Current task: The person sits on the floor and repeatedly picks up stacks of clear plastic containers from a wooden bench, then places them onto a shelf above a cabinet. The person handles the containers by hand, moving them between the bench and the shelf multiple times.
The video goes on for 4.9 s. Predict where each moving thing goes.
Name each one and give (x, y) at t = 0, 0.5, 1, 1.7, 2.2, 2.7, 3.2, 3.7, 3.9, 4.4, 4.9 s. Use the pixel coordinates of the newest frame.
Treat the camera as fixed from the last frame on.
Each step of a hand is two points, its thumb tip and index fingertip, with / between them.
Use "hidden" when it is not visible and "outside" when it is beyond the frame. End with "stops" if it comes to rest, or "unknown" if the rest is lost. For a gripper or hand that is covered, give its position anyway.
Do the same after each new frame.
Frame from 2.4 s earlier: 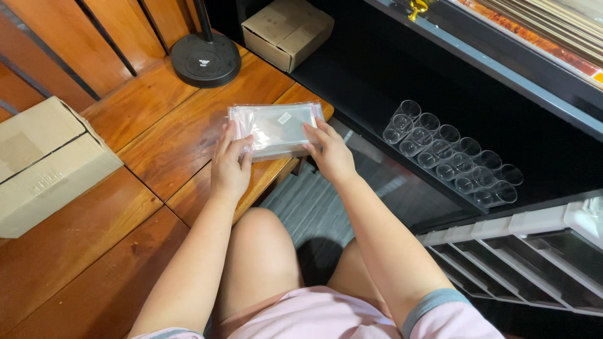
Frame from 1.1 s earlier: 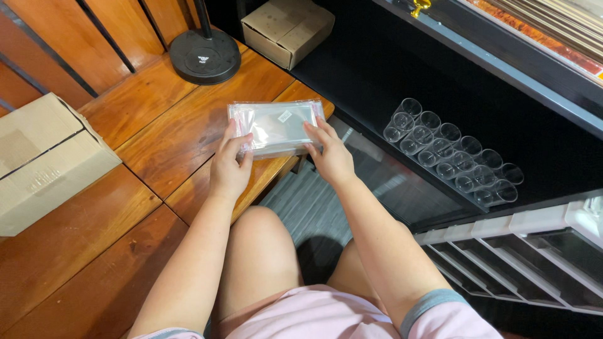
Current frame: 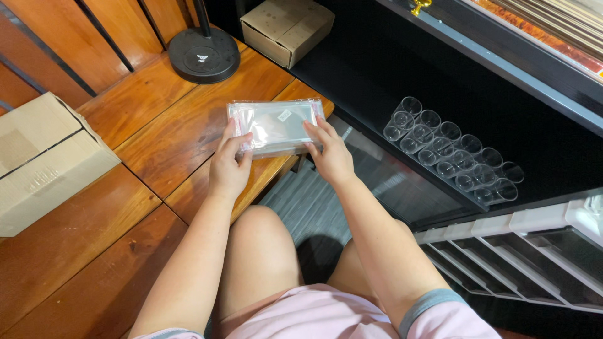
clear plastic bag pack with white label: (275, 124) (276, 126) (278, 121) outside outside outside outside outside outside outside hidden
left hand: (249, 152)/(252, 138) (248, 153)/(251, 140) (248, 145)/(251, 131) (418, 26)/outside outside outside outside (474, 1)/outside (374, 44)/(379, 28) (263, 145)/(257, 128) (261, 152)/(252, 136)
right hand: (306, 144)/(304, 123) (313, 144)/(307, 127) (315, 136)/(314, 125) (530, 31)/outside outside outside outside outside (528, 47)/(527, 41) (331, 141)/(331, 123) (310, 149)/(312, 128)

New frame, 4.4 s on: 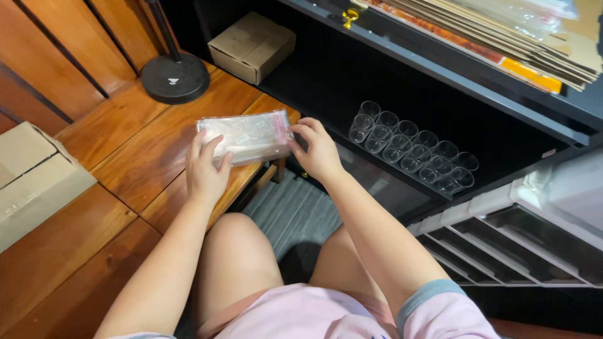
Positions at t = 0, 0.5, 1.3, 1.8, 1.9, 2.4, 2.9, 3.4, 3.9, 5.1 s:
crinkled clear plastic bag pack: (245, 135) (245, 135) (241, 136) (244, 136) (245, 136) (248, 137) (245, 118) (245, 124) (246, 110) outside
left hand: (229, 153)/(221, 137) (228, 160)/(218, 146) (223, 162)/(216, 155) (223, 157)/(211, 145) (228, 156)/(214, 148) (235, 149)/(216, 142) (219, 122)/(211, 113) (223, 132)/(211, 128) (221, 123)/(211, 112) outside
right hand: (291, 144)/(289, 127) (275, 154)/(276, 135) (274, 155)/(275, 143) (288, 136)/(285, 137) (286, 131)/(285, 135) (288, 138)/(290, 130) (282, 115)/(282, 105) (281, 127)/(282, 118) (285, 117)/(287, 108) outside

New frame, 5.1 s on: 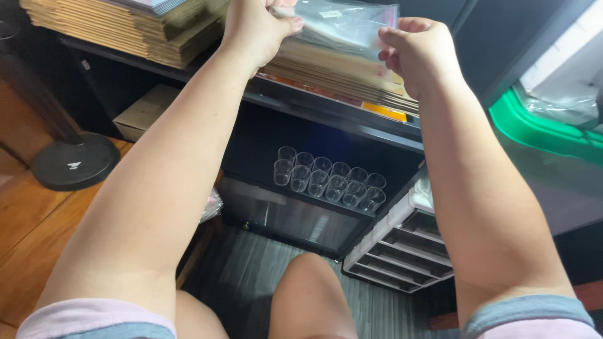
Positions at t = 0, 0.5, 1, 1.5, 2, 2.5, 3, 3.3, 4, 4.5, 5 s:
crinkled clear plastic bag pack: (339, 26) (346, 41) (345, 50) (319, 76) stops
left hand: (301, 23)/(292, 12) (308, 36)/(304, 21) (304, 43)/(305, 39) (247, 82)/(247, 70) (118, 210)/(112, 205) (134, 241)/(120, 224) (138, 238)/(125, 222) (137, 239)/(125, 224) (132, 242)/(124, 225) stops
right hand: (379, 29)/(382, 27) (377, 40)/(380, 44) (381, 44)/(393, 39) (374, 50)/(376, 49) (229, 162)/(227, 158) (191, 218)/(189, 191) (192, 212)/(191, 193) (193, 212)/(192, 194) (194, 213)/(190, 195) stops

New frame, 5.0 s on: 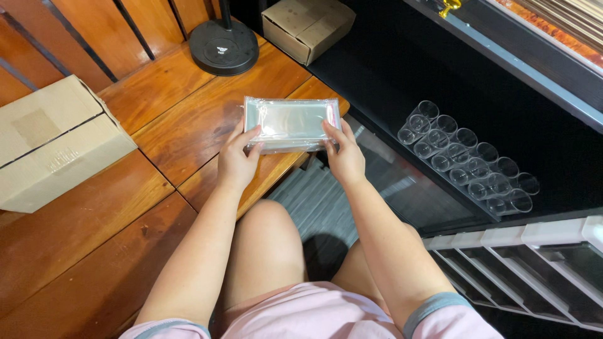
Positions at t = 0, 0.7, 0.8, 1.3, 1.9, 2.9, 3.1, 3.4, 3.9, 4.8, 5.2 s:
clear plastic bag pack with pink strip: (291, 121) (291, 121) (291, 121) (291, 121) (297, 130) outside outside outside outside outside outside
left hand: (261, 146)/(260, 128) (263, 147)/(260, 128) (263, 147)/(261, 128) (263, 146)/(261, 128) (268, 150)/(265, 133) outside outside outside outside outside (308, 77)/(308, 57)
right hand: (324, 141)/(323, 121) (323, 141)/(323, 120) (324, 141)/(323, 120) (324, 145)/(324, 124) (333, 150)/(333, 132) outside outside outside outside outside (469, 94)/(473, 88)

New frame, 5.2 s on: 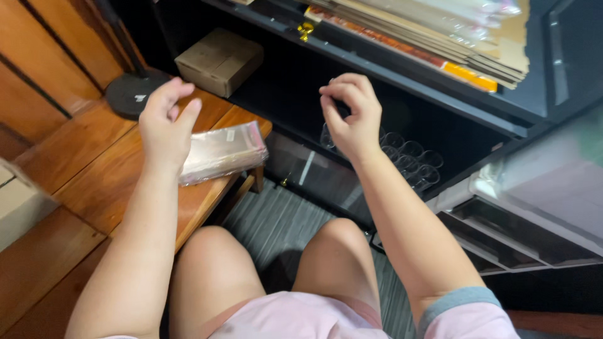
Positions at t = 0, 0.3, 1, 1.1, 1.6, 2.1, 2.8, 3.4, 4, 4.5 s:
left hand: (199, 105)/(195, 89) (187, 162)/(173, 146) (197, 173)/(186, 151) (196, 173)/(187, 152) (196, 174)/(187, 153) (194, 175)/(186, 154) (195, 174)/(186, 154) (193, 175)/(185, 154) (195, 174)/(186, 154) (189, 170)/(181, 153)
right hand: (324, 95)/(322, 90) (273, 143)/(272, 129) (249, 158)/(251, 134) (249, 158)/(250, 135) (251, 158)/(249, 136) (253, 160)/(251, 140) (251, 158)/(249, 138) (244, 160)/(248, 137) (248, 158)/(249, 136) (245, 151)/(249, 127)

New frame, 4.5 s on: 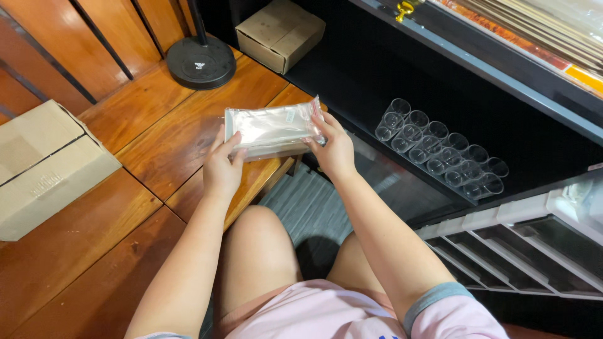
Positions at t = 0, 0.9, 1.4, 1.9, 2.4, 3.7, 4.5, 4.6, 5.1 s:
clear plastic bag pack with label and pink strip: (273, 123) outside outside outside outside outside hidden hidden hidden
left hand: (245, 152)/(239, 133) outside outside outside outside (251, 132)/(243, 117) (252, 155)/(248, 136) stops
right hand: (304, 139)/(311, 114) outside outside outside outside (339, 115)/(345, 89) (304, 147)/(307, 127) stops

